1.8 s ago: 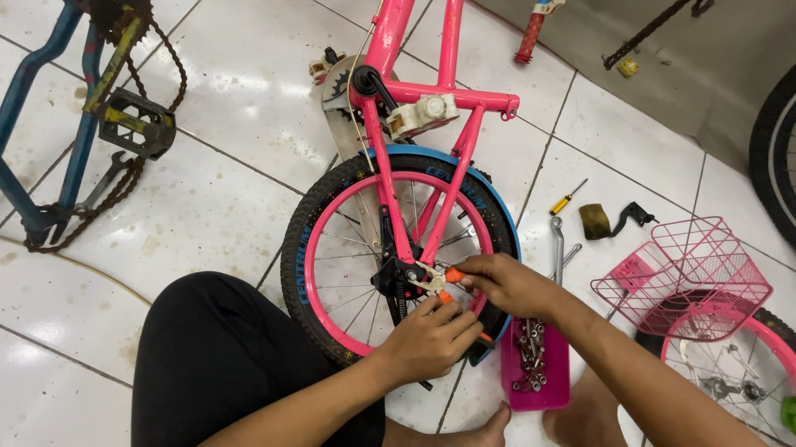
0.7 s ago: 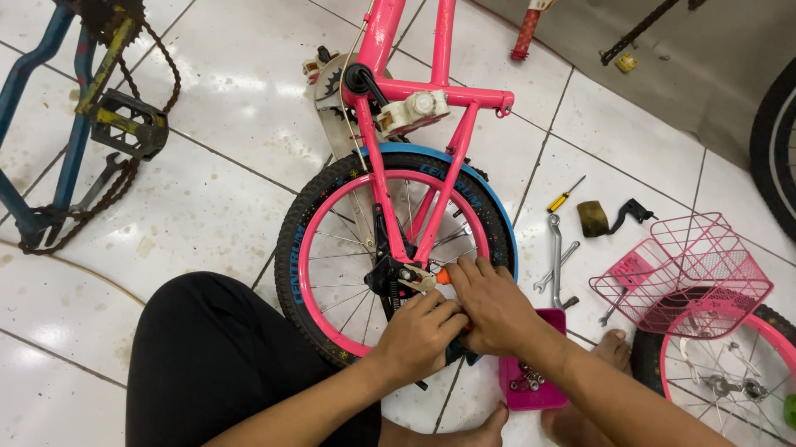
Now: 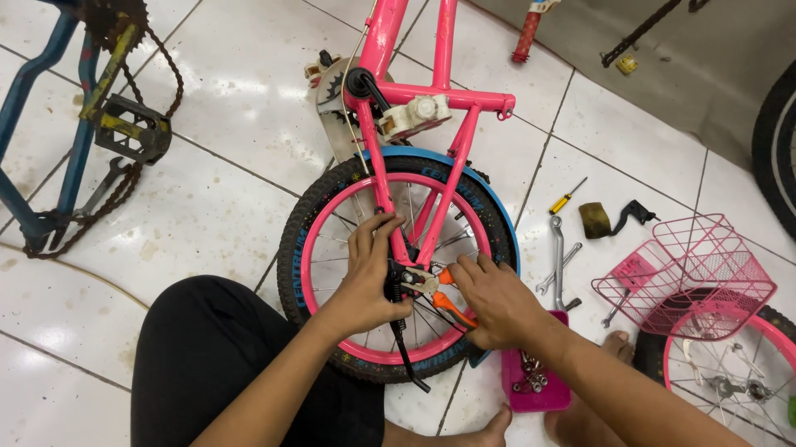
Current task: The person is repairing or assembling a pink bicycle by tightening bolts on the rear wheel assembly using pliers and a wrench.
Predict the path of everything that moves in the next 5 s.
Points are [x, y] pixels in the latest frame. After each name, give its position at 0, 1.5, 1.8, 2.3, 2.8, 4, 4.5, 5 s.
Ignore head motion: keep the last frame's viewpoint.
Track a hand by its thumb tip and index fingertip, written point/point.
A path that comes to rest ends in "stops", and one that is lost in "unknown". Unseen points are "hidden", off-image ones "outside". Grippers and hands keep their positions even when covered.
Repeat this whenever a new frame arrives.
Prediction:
orange-handled pliers: [442, 291] [457, 271] [456, 300] [446, 305] [438, 300] [436, 303] [447, 289] [446, 263]
large silver ring wrench: hidden hidden hidden hidden [62, 374] hidden hidden [110, 307]
left hand: [409, 306]/[405, 217] [409, 309]/[409, 221] [439, 333]/[463, 302] [458, 346]/[467, 339] [452, 343]/[456, 337] unknown
right hand: [476, 328]/[454, 270] [501, 296]/[467, 248] [471, 302]/[467, 297] [470, 307]/[464, 298] [462, 302]/[455, 292] [448, 360]/[452, 288] [480, 327]/[455, 268] [463, 259]/[447, 239]

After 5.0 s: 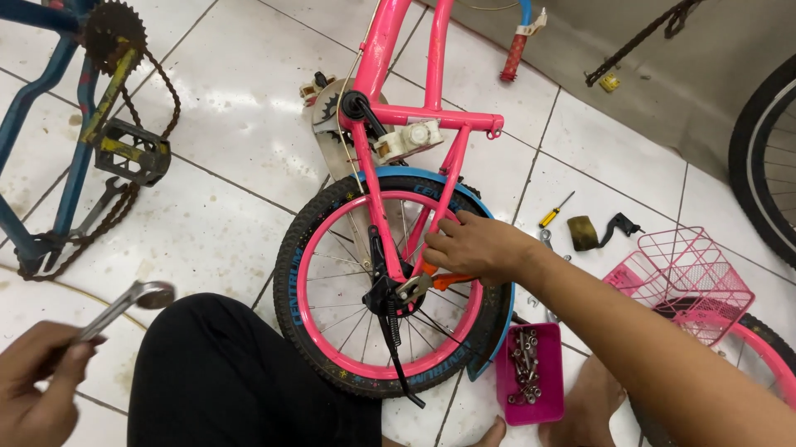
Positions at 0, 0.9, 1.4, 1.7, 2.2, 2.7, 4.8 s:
orange-handled pliers: [435, 277] [536, 260] [530, 269] [523, 282] [523, 282] [523, 282] [541, 255]
large silver ring wrench: [99, 325] [457, 254] [453, 266] [470, 272] [492, 299] [480, 299] [39, 350]
left hand: [102, 338]/[111, 338] [417, 294]/[435, 290] [411, 285]/[441, 281] [401, 291]/[430, 295] [399, 314]/[423, 310] [397, 312]/[403, 294] [66, 358]/[49, 350]
right hand: [454, 272]/[438, 252] [536, 284]/[539, 273] [493, 238]/[496, 217] [523, 236]/[530, 231] [451, 315]/[446, 292] [444, 305]/[438, 292] [518, 282]/[520, 269]

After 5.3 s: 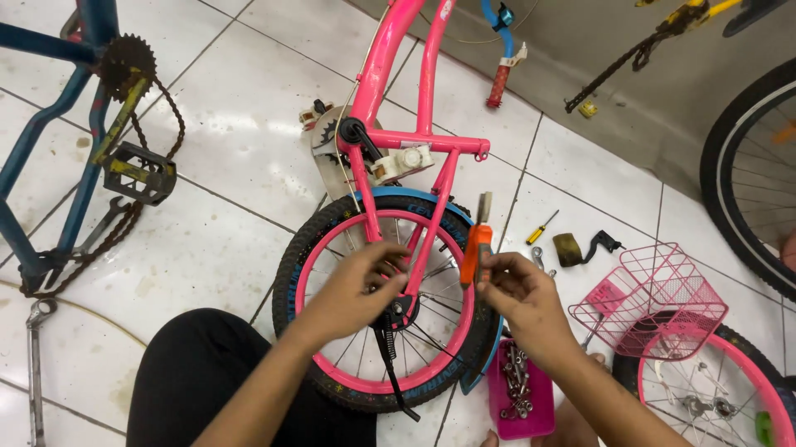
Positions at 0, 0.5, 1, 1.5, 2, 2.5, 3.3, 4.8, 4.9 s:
orange-handled pliers: [479, 242] [416, 267] [440, 300] [426, 317] [419, 322] [421, 324] [422, 319] [454, 316] [445, 328]
left hand: [402, 281]/[410, 254] [414, 301]/[420, 301] [401, 309]/[396, 307] [410, 325]/[422, 280] [401, 343]/[412, 309] [406, 348]/[419, 283] [395, 333]/[390, 239] [398, 339]/[391, 236] [412, 340]/[390, 246]
right hand: [481, 291]/[479, 267] [481, 307]/[461, 287] [469, 309]/[449, 290] [449, 316]/[434, 313] [437, 342]/[432, 319] [420, 374]/[431, 315] [430, 368]/[436, 304] [464, 333]/[465, 310] [462, 337]/[455, 324]

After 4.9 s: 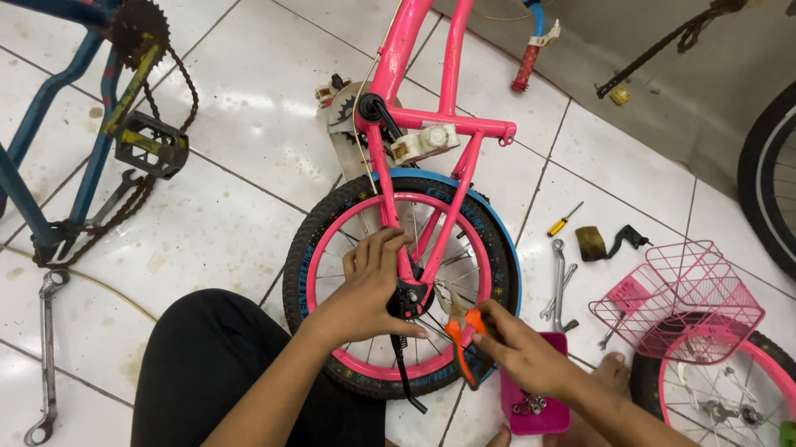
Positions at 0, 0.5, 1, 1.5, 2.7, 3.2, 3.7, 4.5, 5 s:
orange-handled pliers: [463, 327] [447, 320] [442, 340] [427, 333] [437, 317] [446, 299] [473, 319] [462, 339] [460, 323]
left hand: [424, 336]/[405, 237] [435, 367]/[416, 381] [438, 388]/[417, 399] [421, 372]/[398, 387] [397, 325]/[378, 236] [397, 329]/[385, 235] [405, 314]/[408, 291] [412, 301]/[406, 291] [457, 360]/[434, 344]
right hand: [476, 335]/[469, 320] [464, 334]/[458, 314] [461, 350]/[449, 334] [442, 342]/[445, 342] [462, 370]/[456, 311] [501, 327]/[456, 274] [496, 337]/[490, 309] [474, 343]/[462, 346] [474, 325]/[472, 340]

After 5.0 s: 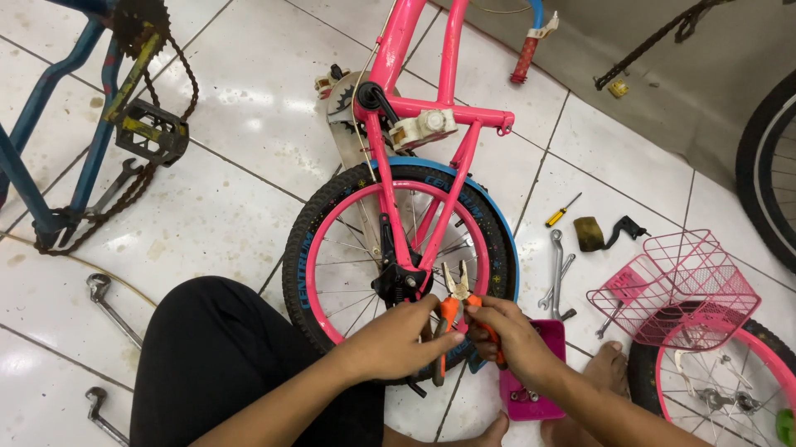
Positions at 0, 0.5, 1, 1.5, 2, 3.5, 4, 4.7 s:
orange-handled pliers: [460, 305] [445, 301] [443, 309] [448, 319] [437, 298] [437, 305] [432, 305] [433, 318]
left hand: [457, 340]/[434, 326] [448, 338]/[437, 333] [409, 318]/[392, 332] [415, 327]/[402, 251] [428, 315]/[394, 256] [430, 321]/[398, 256] [425, 317]/[396, 257] [438, 328]/[401, 266]
right hand: [474, 308]/[472, 323] [464, 328]/[461, 305] [435, 373]/[446, 345] [453, 352]/[453, 326] [446, 331]/[471, 324] [433, 346]/[462, 330] [426, 343]/[452, 330] [450, 353]/[452, 345]

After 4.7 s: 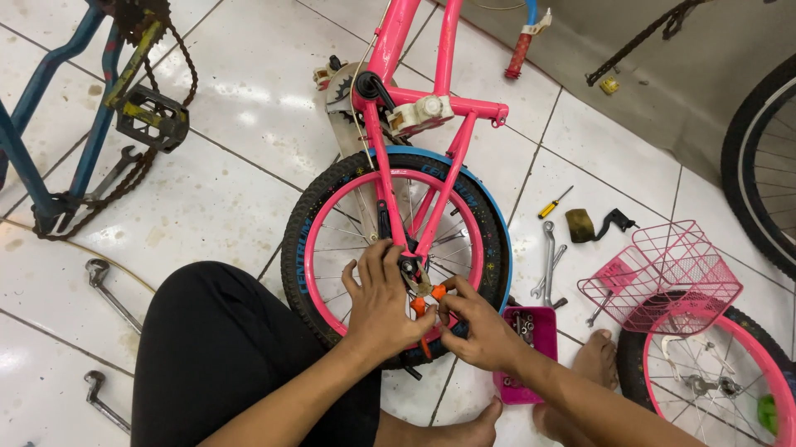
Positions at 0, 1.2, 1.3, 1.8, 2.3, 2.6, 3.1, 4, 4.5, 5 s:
orange-handled pliers: [428, 299] [429, 299] [430, 298] [429, 289] [426, 291] [427, 293] [431, 286] [466, 258] [438, 296] [428, 294]
left hand: [433, 310]/[398, 248] [422, 336]/[408, 345] [431, 344]/[410, 371] [435, 324]/[432, 322] [429, 321]/[428, 332] [428, 324]/[422, 338] [401, 309]/[364, 263] [410, 295]/[373, 243] [441, 343]/[426, 343] [433, 333]/[425, 336]
right hand: [445, 333]/[446, 326] [443, 304]/[456, 302] [445, 302]/[462, 302] [442, 292]/[439, 270] [430, 353]/[440, 267] [429, 349]/[439, 288] [439, 336]/[443, 280] [475, 253]/[482, 256] [450, 299]/[458, 312] [438, 295]/[454, 309]

